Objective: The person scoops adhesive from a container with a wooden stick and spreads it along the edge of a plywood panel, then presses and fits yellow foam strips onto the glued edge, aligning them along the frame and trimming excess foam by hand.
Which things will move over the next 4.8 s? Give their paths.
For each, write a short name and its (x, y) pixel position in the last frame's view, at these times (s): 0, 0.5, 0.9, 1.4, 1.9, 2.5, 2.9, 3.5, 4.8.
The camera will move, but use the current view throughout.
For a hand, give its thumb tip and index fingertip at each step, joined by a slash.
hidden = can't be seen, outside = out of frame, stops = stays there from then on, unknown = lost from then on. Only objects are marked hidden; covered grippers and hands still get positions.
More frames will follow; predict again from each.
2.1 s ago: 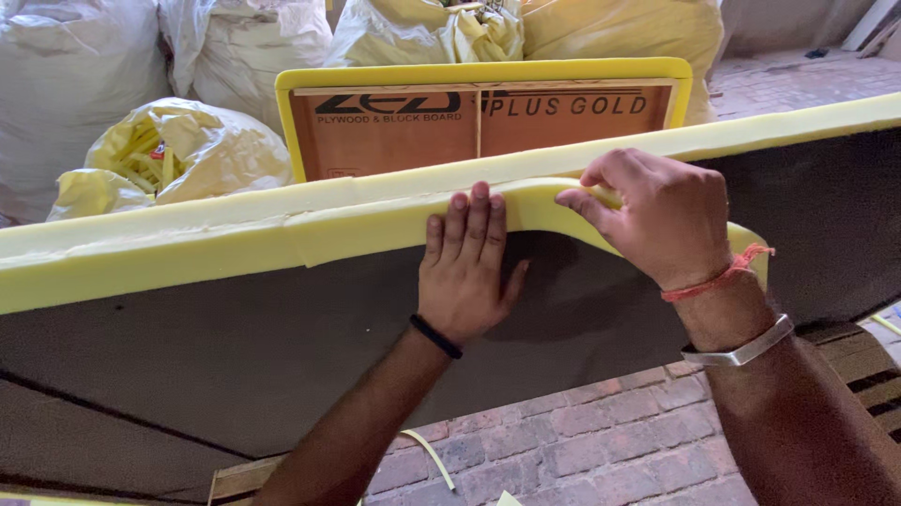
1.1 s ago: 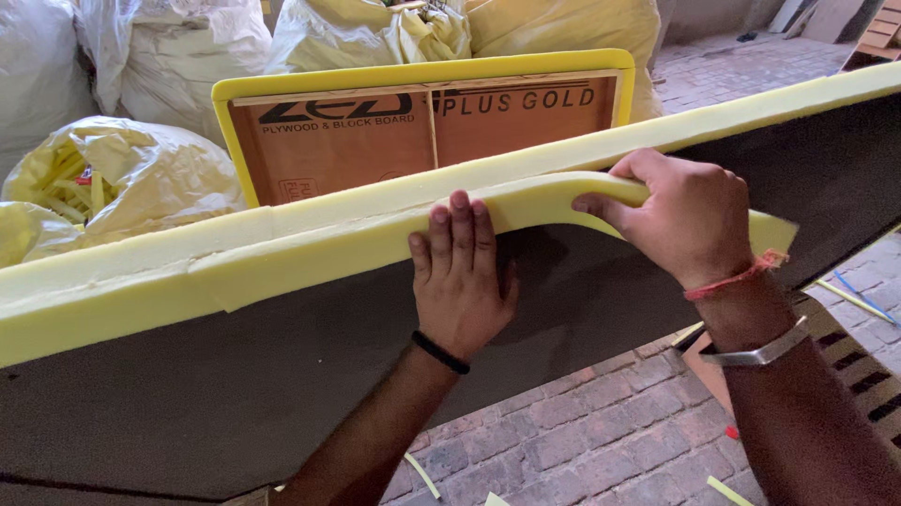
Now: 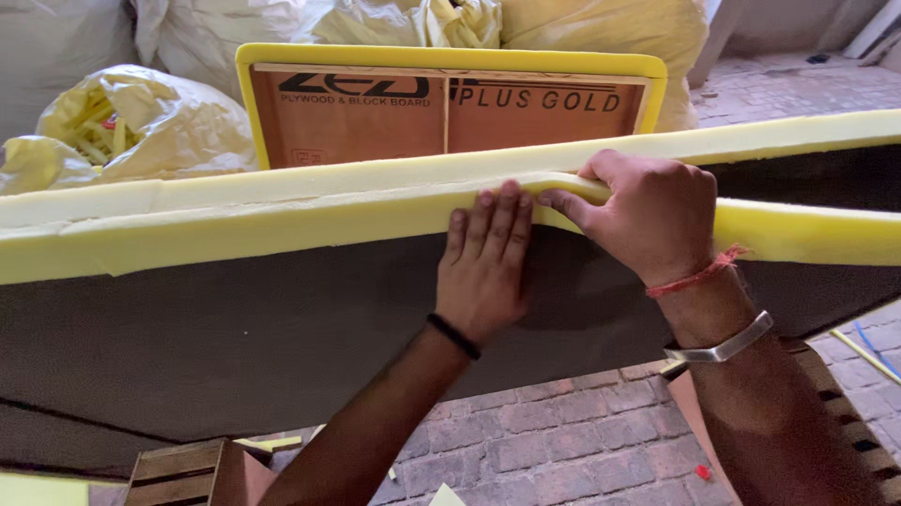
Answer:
yellow foam strip: (549, 200) (518, 216) (514, 221) (555, 199) (569, 192) (566, 197) (582, 201) (635, 178) (712, 166)
left hand: (516, 258)/(511, 194) (541, 271)/(524, 205) (582, 260)/(578, 200) (617, 231)/(606, 178) (644, 223)/(655, 168) (697, 233)/(704, 173) (715, 230)/(712, 178) (727, 203)/(704, 154) (804, 146)/(751, 99)
right hand: (542, 200)/(587, 184) (600, 206)/(649, 194) (660, 213)/(694, 199) (694, 202)/(726, 182) (714, 178)/(750, 160) (756, 174)/(796, 160) (771, 178)/(804, 164) (829, 157)/(856, 140) (884, 127)/outside

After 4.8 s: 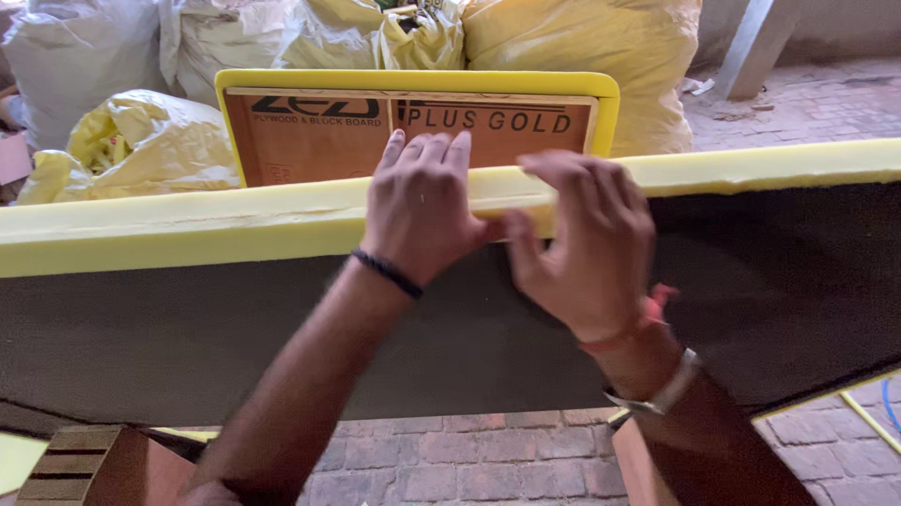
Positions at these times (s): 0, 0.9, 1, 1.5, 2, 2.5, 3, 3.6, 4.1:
yellow foam strip: (239, 242) (179, 248) (185, 248) (239, 233) (290, 235) (320, 233) (281, 222) (343, 242) (343, 242)
left hand: (516, 209)/(460, 150) (414, 224)/(354, 194) (407, 213)/(348, 199) (297, 243)/(222, 180) (200, 254)/(122, 186) (164, 250)/(105, 218) (21, 240)/outside outside outside
right hand: (506, 201)/(527, 156) (388, 189)/(429, 130) (358, 192)/(394, 135) (298, 179)/(341, 138) (224, 184)/(261, 147) (123, 188)/(160, 151) (61, 187)/(117, 153) outside/(36, 156) outside

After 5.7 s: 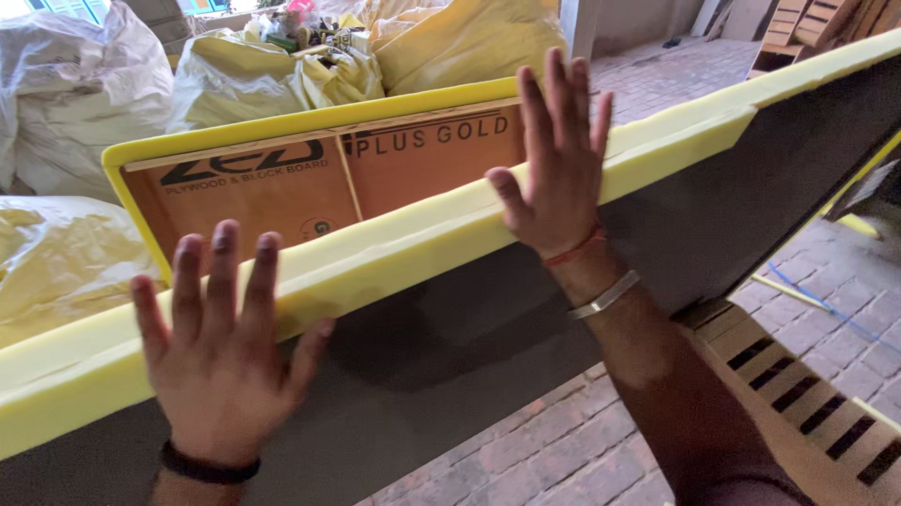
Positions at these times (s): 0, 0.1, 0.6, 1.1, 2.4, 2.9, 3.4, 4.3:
left hand: (319, 315)/(261, 242) (378, 293)/(324, 220) (431, 252)/(376, 190) (216, 290)/(108, 255) (256, 410)/(159, 371) (550, 382)/(507, 312) outside/(396, 416) unknown
right hand: (499, 172)/(533, 73) (565, 143)/(602, 50) (706, 79)/(742, 11) (444, 206)/(451, 153) (345, 332)/(357, 242) (767, 211)/(692, 135) (560, 286)/(484, 264) unknown

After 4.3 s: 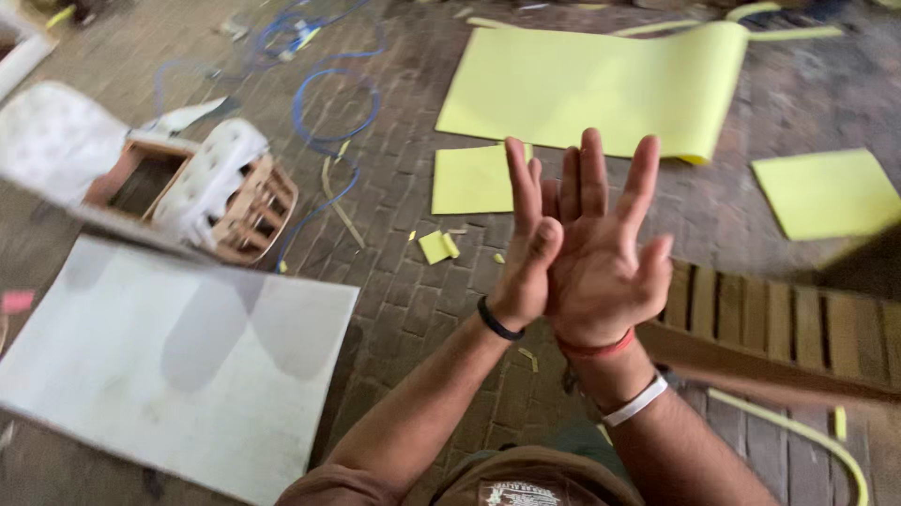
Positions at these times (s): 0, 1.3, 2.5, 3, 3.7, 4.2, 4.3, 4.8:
left hand: (551, 237)/(515, 151) outside outside outside outside outside outside outside
right hand: (674, 243)/(652, 152) outside outside outside outside outside outside outside

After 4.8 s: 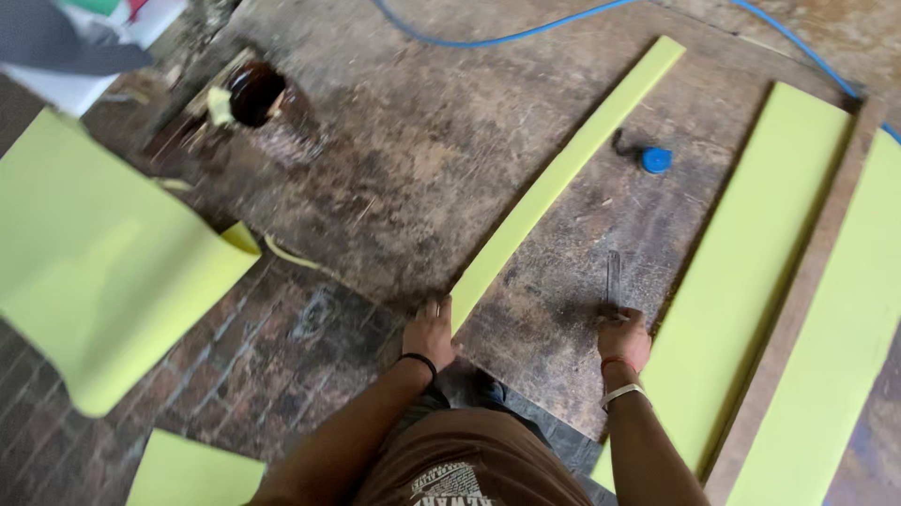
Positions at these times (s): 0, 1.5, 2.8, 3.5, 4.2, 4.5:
yellow foam strip: (549, 183) outside outside outside outside outside
long metal blade: (614, 302) outside outside outside outside outside
left hand: (460, 343)/(445, 296) outside outside outside outside outside
right hand: (604, 313)/(628, 303) outside outside outside outside outside

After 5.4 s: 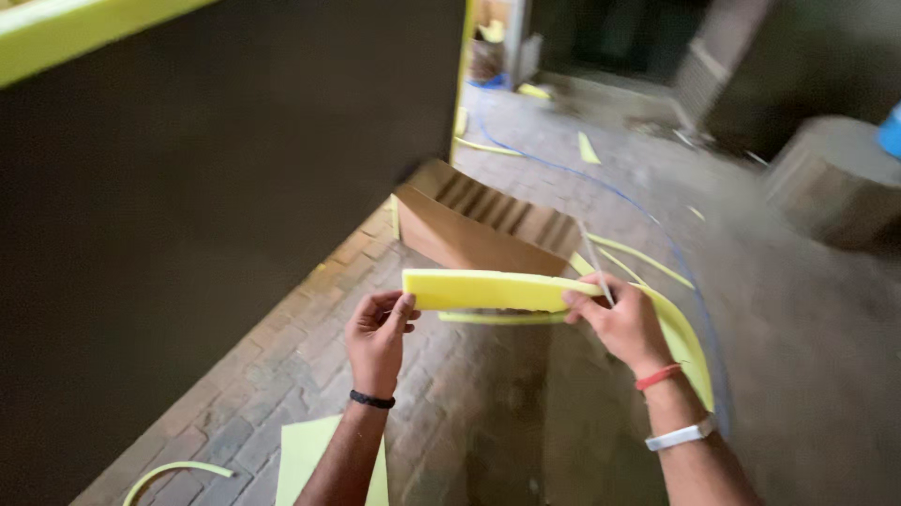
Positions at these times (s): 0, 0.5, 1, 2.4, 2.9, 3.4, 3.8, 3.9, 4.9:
yellow foam strip: (626, 292) (490, 30) outside outside outside outside outside outside outside
long metal blade: (602, 281) (487, 39) outside outside outside outside outside outside outside
left hand: (405, 299)/(404, 297) (349, 94)/(346, 95) (230, 4)/(227, 6) outside outside outside outside outside (330, 7)/outside
right hand: (565, 292)/(567, 294) (459, 46)/(462, 49) outside outside outside outside outside outside outside

